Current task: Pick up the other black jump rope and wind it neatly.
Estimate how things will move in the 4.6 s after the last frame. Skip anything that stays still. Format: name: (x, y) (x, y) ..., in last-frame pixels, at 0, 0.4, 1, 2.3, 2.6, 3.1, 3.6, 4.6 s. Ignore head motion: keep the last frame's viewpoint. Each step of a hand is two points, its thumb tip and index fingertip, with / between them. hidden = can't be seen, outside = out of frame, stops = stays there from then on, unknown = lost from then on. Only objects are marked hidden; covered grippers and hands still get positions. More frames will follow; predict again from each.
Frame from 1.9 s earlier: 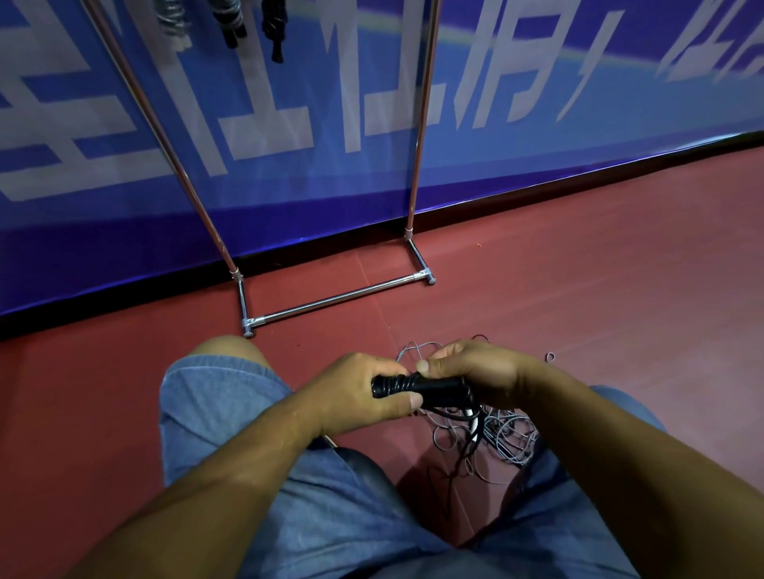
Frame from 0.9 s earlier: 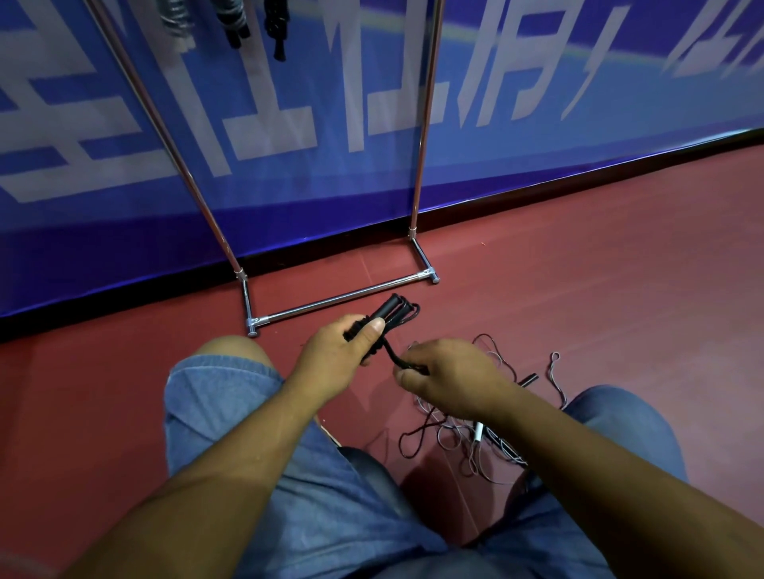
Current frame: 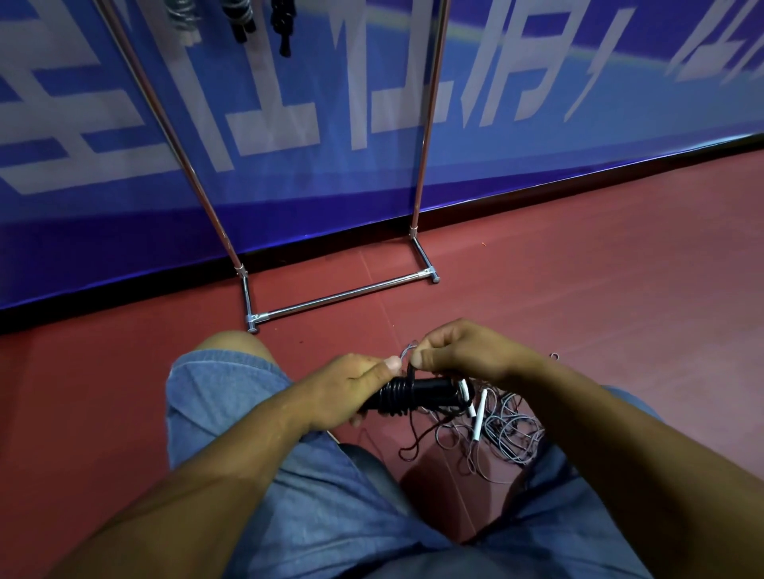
black jump rope: (408, 394) (414, 373) (372, 329) (398, 368) (403, 382) (410, 363) (377, 326) (400, 386)
left hand: (403, 356)/(411, 398) (421, 382)/(413, 378) (374, 318)/(375, 304) (387, 335)/(377, 365) (411, 396)/(392, 380) (417, 353)/(406, 360) (368, 302)/(372, 322) (395, 352)/(377, 381)
right hand: (411, 361)/(412, 371) (424, 367)/(411, 373) (402, 356)/(402, 374) (394, 338)/(409, 350) (398, 346)/(416, 364) (413, 343)/(413, 354) (397, 349)/(400, 373) (406, 346)/(407, 354)

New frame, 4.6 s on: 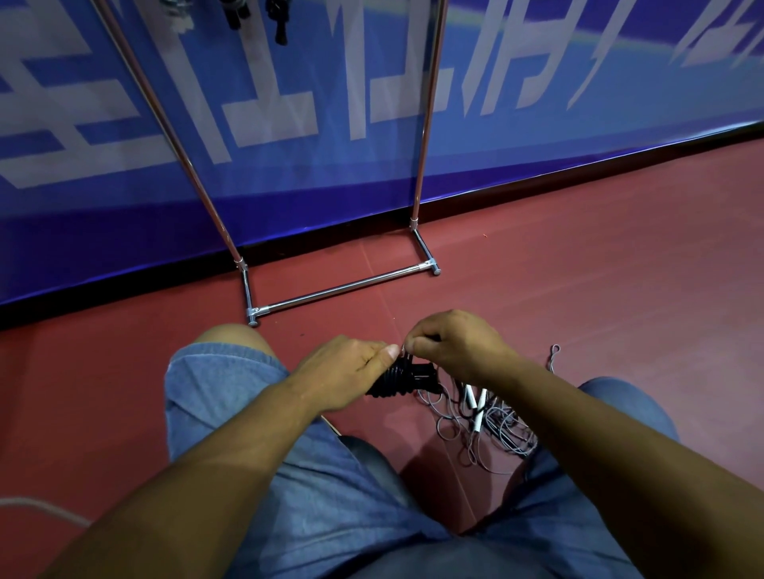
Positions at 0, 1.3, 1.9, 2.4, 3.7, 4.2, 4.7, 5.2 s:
black jump rope: (400, 378) (408, 380) (387, 335) (377, 328) (396, 388) (394, 383) (386, 356) (379, 345)
left hand: (395, 344)/(377, 374) (431, 369)/(417, 363) (413, 324)/(402, 311) (396, 312)/(390, 298) (397, 355)/(372, 378) (411, 357)/(398, 370) (387, 320)/(400, 323) (379, 313)/(383, 304)
right hand: (405, 339)/(407, 347) (425, 353)/(416, 361) (415, 331)/(420, 349) (409, 330)/(396, 340) (402, 350)/(413, 362) (411, 342)/(421, 366) (412, 351)/(408, 367) (413, 361)/(399, 368)

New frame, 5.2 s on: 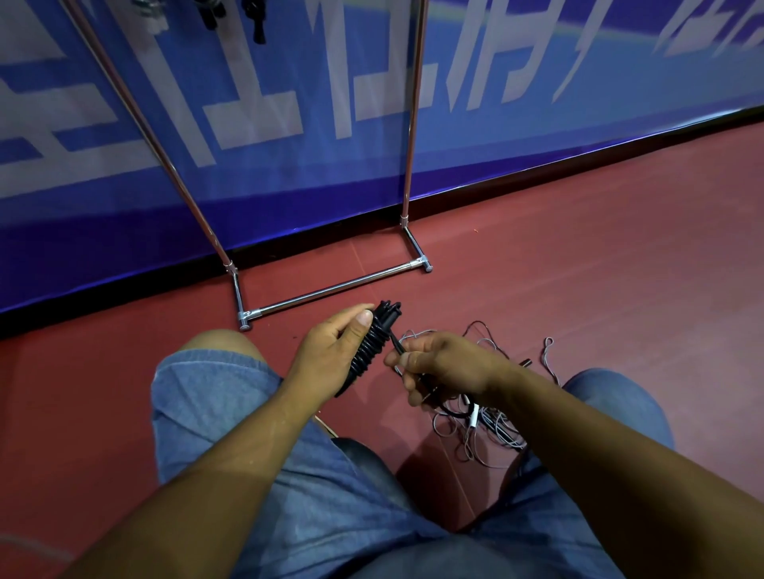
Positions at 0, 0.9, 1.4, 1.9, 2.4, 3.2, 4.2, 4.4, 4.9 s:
black jump rope: (369, 345) (372, 357) (369, 338) (367, 326) (360, 318) (365, 312) (376, 296) (373, 293) (375, 287)
left hand: (367, 312)/(372, 303) (379, 322)/(383, 334) (366, 303)/(372, 308) (370, 284)/(379, 294) (367, 273)/(370, 279) (380, 271)/(383, 266) (404, 282)/(384, 250) (396, 275)/(381, 251) (408, 286)/(383, 250)
right hand: (403, 360)/(389, 367) (393, 356)/(424, 362) (394, 346)/(375, 329) (384, 353)/(363, 299) (357, 335)/(361, 286) (394, 275)/(384, 254) (427, 250)/(414, 226) (436, 249)/(413, 215) (405, 266)/(406, 245)

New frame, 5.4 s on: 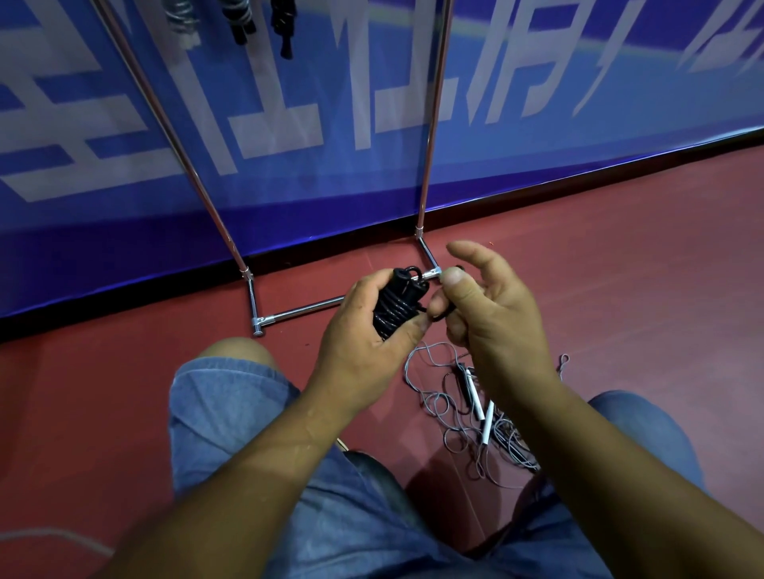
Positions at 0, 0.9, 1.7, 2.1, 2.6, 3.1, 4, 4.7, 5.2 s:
black jump rope: (396, 308) (406, 322) (402, 340) (392, 335) (389, 326) (388, 331) (380, 341) (378, 332) (376, 332)
left hand: (426, 315)/(403, 272) (431, 344)/(423, 292) (424, 365)/(428, 310) (417, 355)/(418, 309) (417, 332)/(411, 292) (420, 332)/(417, 292) (407, 345)/(412, 307) (404, 328)/(405, 291) (402, 328)/(398, 273)
right hand: (447, 271)/(446, 248) (436, 306)/(413, 303) (437, 310)/(442, 326) (441, 318)/(432, 310) (437, 313)/(426, 273) (436, 310)/(419, 268) (414, 326)/(411, 314) (411, 312)/(421, 312) (411, 312)/(430, 303)

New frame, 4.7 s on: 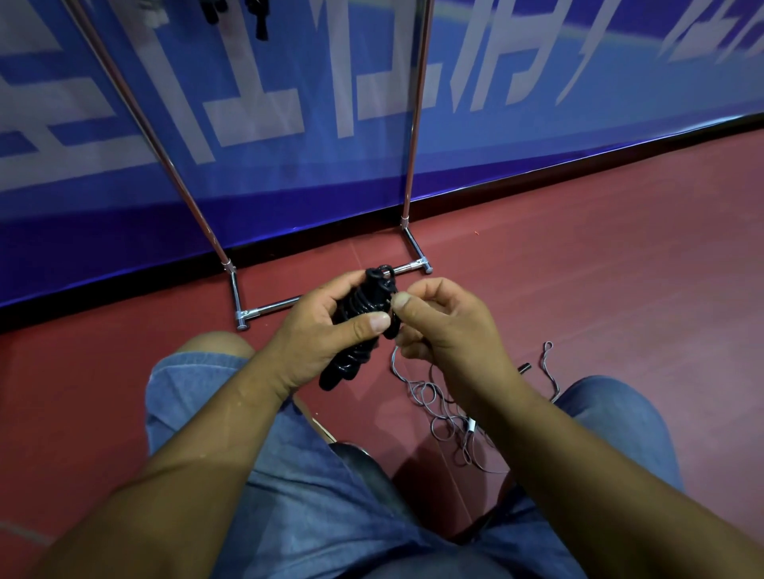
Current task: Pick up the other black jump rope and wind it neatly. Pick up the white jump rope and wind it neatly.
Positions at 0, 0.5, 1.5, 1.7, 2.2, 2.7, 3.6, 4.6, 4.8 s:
black jump rope: (361, 322) (358, 323) (347, 334) (344, 333) (324, 255) (296, 62) outside outside outside
left hand: (386, 318)/(388, 281) (385, 318)/(381, 262) (360, 290)/(374, 260) (365, 293)/(373, 283) (339, 210)/(338, 206) outside outside outside outside
right hand: (393, 302)/(403, 302) (394, 302)/(413, 292) (379, 252)/(374, 257) (371, 225)/(366, 232) (350, 156)/(343, 155) (290, 70)/(278, 24) (310, 14)/outside outside outside

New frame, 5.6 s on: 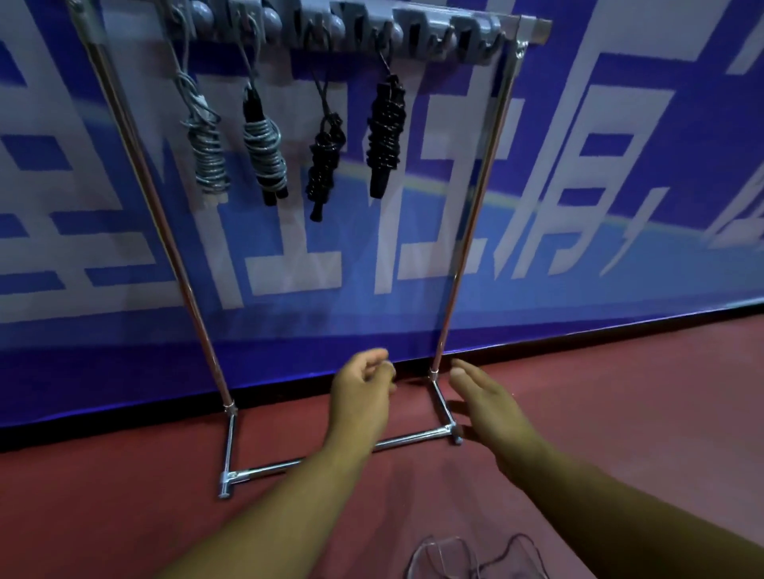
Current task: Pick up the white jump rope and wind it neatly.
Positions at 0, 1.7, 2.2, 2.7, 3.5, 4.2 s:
white-handled jump rope with gray cord: (439, 559) (439, 559) (439, 559) (439, 559) (439, 559) (492, 523)
left hand: (385, 367)/(388, 352) (433, 541)/(432, 530) (448, 577)/outside outside outside outside
right hand: (452, 368)/(442, 361) outside (475, 578)/outside outside outside outside

